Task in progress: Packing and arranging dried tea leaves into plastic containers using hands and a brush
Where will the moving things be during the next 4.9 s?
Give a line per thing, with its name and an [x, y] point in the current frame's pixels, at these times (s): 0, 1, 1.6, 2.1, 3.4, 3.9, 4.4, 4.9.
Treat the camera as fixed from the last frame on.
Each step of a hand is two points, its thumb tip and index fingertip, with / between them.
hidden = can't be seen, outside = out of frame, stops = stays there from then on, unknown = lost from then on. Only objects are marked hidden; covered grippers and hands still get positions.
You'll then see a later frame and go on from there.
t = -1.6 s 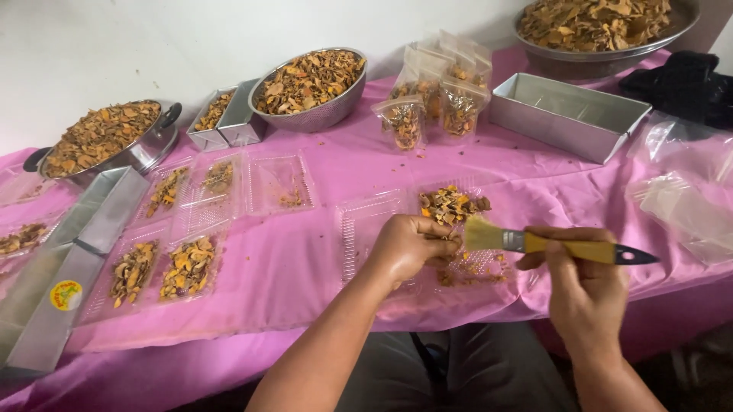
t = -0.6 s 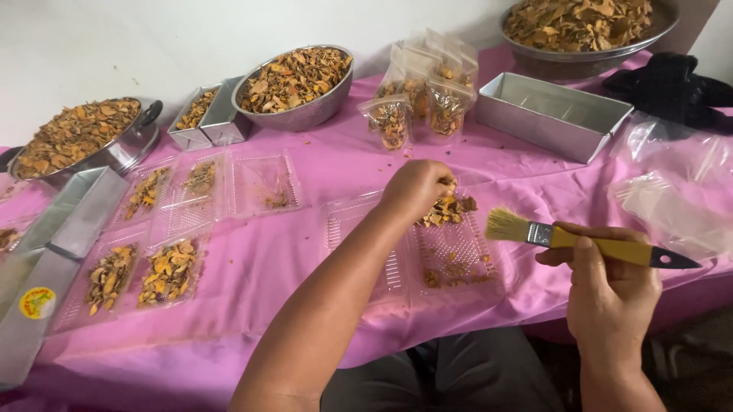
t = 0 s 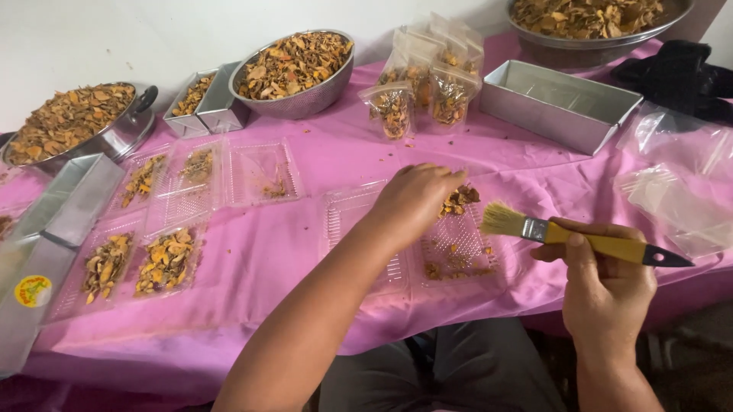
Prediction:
yellow-handled brush: [578, 239] [499, 243] [500, 244] [533, 210] [547, 259] [530, 251] [547, 247] [551, 239]
left hand: [427, 200]/[464, 178] [415, 295]/[428, 286] [415, 298]/[431, 288] [416, 300]/[432, 286] [420, 303]/[438, 289] [423, 303]/[443, 285] [430, 296]/[438, 290] [457, 274]/[483, 276]
right hand: [572, 231]/[569, 230] [479, 251]/[480, 241] [486, 250]/[484, 244] [519, 208]/[526, 204] [522, 250]/[534, 258] [517, 239]/[540, 263] [531, 227]/[530, 242] [548, 220]/[545, 235]

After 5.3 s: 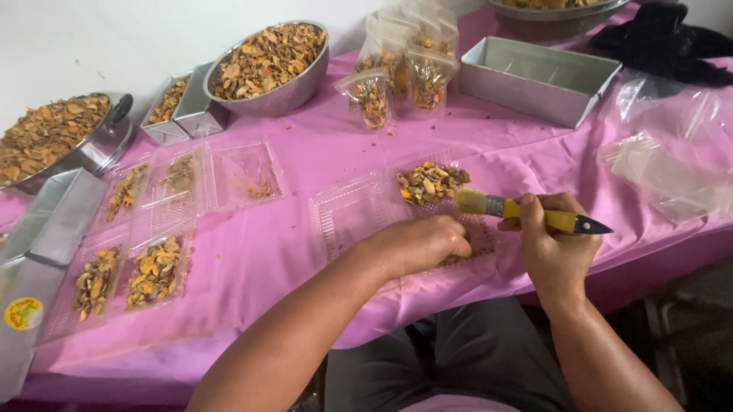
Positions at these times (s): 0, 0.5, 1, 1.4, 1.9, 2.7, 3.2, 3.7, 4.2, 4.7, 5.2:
yellow-handled brush: [530, 213] [561, 202] [554, 226] [556, 223] [570, 220] [483, 238] [496, 228] [528, 217] [529, 213] [522, 215] [522, 216]
left hand: [464, 256]/[445, 266] [458, 230]/[471, 223] [442, 211]/[448, 197] [424, 157]/[426, 145] [430, 182]/[464, 167] [416, 295]/[427, 284] [415, 288]/[427, 277] [424, 283]/[422, 284] [432, 269]/[456, 260] [465, 256]/[461, 271] [475, 262]/[471, 271]
right hand: [528, 196]/[526, 212] [565, 186]/[559, 202] [558, 210]/[542, 223] [561, 202]/[549, 213] [573, 201]/[566, 215] [470, 223]/[472, 224] [481, 212]/[484, 215] [504, 211]/[512, 213] [540, 205]/[536, 207] [530, 205]/[525, 205] [528, 206]/[523, 207]

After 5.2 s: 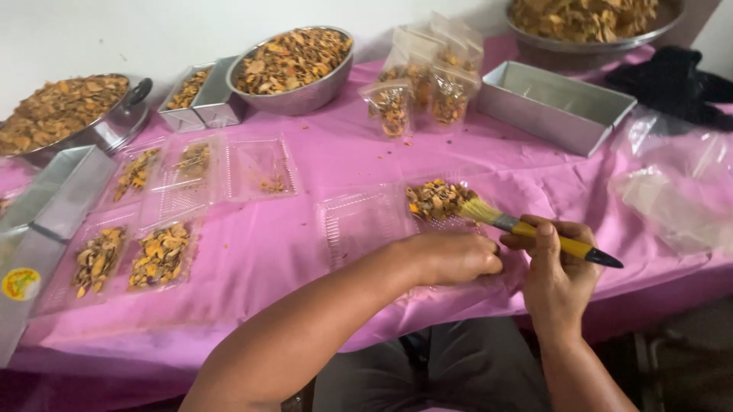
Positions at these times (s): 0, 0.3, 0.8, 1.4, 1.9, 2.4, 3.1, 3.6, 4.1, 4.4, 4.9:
yellow-handled brush: [538, 233] [539, 228] [540, 235] [565, 233] [543, 232] [524, 223] [500, 157] [511, 165] [525, 175] [505, 169] [457, 168]
clear plastic clamshell container: [408, 240] [408, 240] [408, 240] [408, 240] [405, 241] [413, 259] [479, 245] [481, 242] [490, 232] [489, 221] [488, 217]
small heap of dried tea leaves: [439, 199] [439, 199] [439, 199] [439, 199] [434, 201] [427, 207] [412, 213] [417, 222] [432, 243] [432, 245] [441, 234]
left hand: [485, 276]/[480, 284] [479, 272]/[473, 280] [453, 190]/[457, 185] [424, 178]/[447, 171] [412, 171]/[430, 162] [377, 196]/[395, 184] [391, 263]/[394, 227] [423, 279]/[431, 256] [471, 294]/[485, 276] [489, 292]/[501, 274] [495, 278]/[499, 273]
right hand: [546, 224]/[539, 225] [551, 218]/[546, 222] [560, 224]/[550, 228] [575, 224]/[573, 227] [537, 217]/[545, 208] [483, 212]/[496, 210] [482, 166]/[481, 166] [508, 175]/[500, 165] [523, 186]/[511, 177] [499, 177]/[487, 167] [453, 175]/[450, 176]

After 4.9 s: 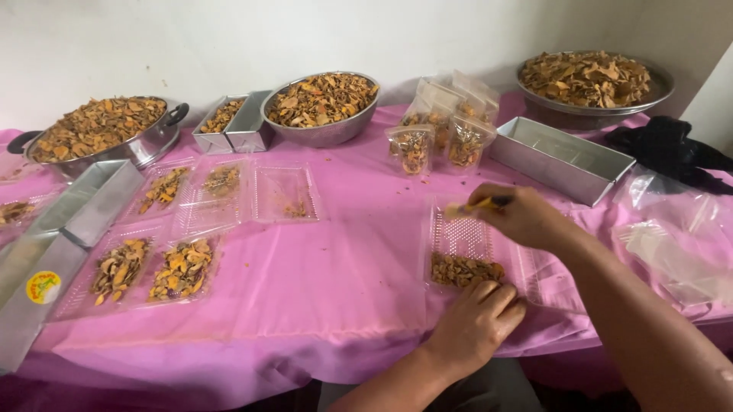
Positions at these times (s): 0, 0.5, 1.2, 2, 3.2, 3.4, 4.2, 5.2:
yellow-handled brush: [479, 207] [481, 222] [479, 236] [541, 236] [569, 244] stops
clear plastic clamshell container: [507, 254] [511, 255] [509, 250] [519, 249] [499, 234] stops
small clear zip pouch: hidden hidden hidden hidden [653, 254] [663, 258] [495, 231] [471, 254]
left hand: [513, 313]/[518, 307] [513, 311]/[521, 303] [516, 311]/[525, 297] [514, 302]/[526, 297] [502, 274]/[524, 253] [490, 271]/[516, 244] [508, 281]/[502, 197] [493, 325]/[470, 202]
right hand: [475, 214]/[471, 214] [477, 227]/[470, 225] [476, 249]/[464, 244] [534, 252]/[520, 234] [691, 274]/[704, 259] [709, 269]/[717, 256] [492, 229]/[499, 191] [495, 249]/[478, 235]

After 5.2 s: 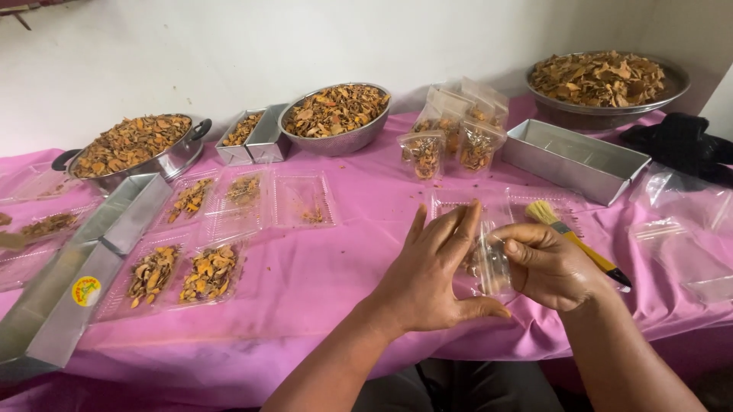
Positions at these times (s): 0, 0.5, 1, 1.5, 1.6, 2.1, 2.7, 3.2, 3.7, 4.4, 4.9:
small heap of dried tea leaves: [475, 265] [475, 265] [475, 265] [475, 265] [475, 265] [475, 265] [461, 258] [472, 259] stops
small clear zip pouch: [481, 254] [470, 249] [456, 240] [448, 236] [448, 236] [447, 238] [422, 238] [436, 220] [455, 226] [450, 224] [450, 216]
left hand: [504, 322]/[477, 203] [494, 305]/[476, 204] [471, 284]/[471, 209] [463, 272]/[461, 203] [460, 269]/[457, 210] [450, 269]/[447, 205] [423, 264]/[417, 219] [434, 245]/[430, 213] [444, 237]/[447, 214] [450, 240]/[446, 198] [468, 231]/[443, 191]
right hand: [506, 249]/[489, 236] [466, 256]/[459, 238] [462, 242]/[454, 220] [447, 236]/[438, 222] [442, 237]/[434, 225] [448, 234]/[440, 231] [472, 259]/[452, 253] [463, 226]/[456, 213] [466, 225]/[468, 208] [463, 214]/[459, 204] [484, 216]/[477, 200]

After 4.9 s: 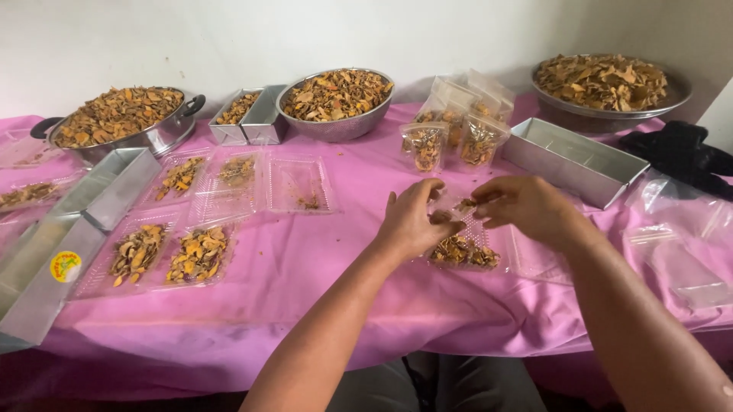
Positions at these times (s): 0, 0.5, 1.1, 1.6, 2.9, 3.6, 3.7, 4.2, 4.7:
small clear zip pouch: [449, 211] [455, 211] [456, 193] [445, 189] [385, 229] [471, 207] [470, 204] [448, 198] [411, 198]
left hand: [467, 227]/[443, 185] [476, 232]/[453, 185] [472, 239]/[442, 162] [451, 239]/[425, 157] [421, 237]/[427, 196] [489, 233]/[464, 170] [493, 231]/[462, 165] [467, 202]/[452, 154] [420, 232]/[407, 173]
right hand: [483, 213]/[476, 196] [476, 197]/[469, 186] [470, 189]/[462, 190] [456, 197]/[443, 200] [464, 219]/[459, 202] [484, 197]/[472, 176] [486, 185]/[477, 170] [508, 196]/[499, 189] [472, 261]/[450, 252]

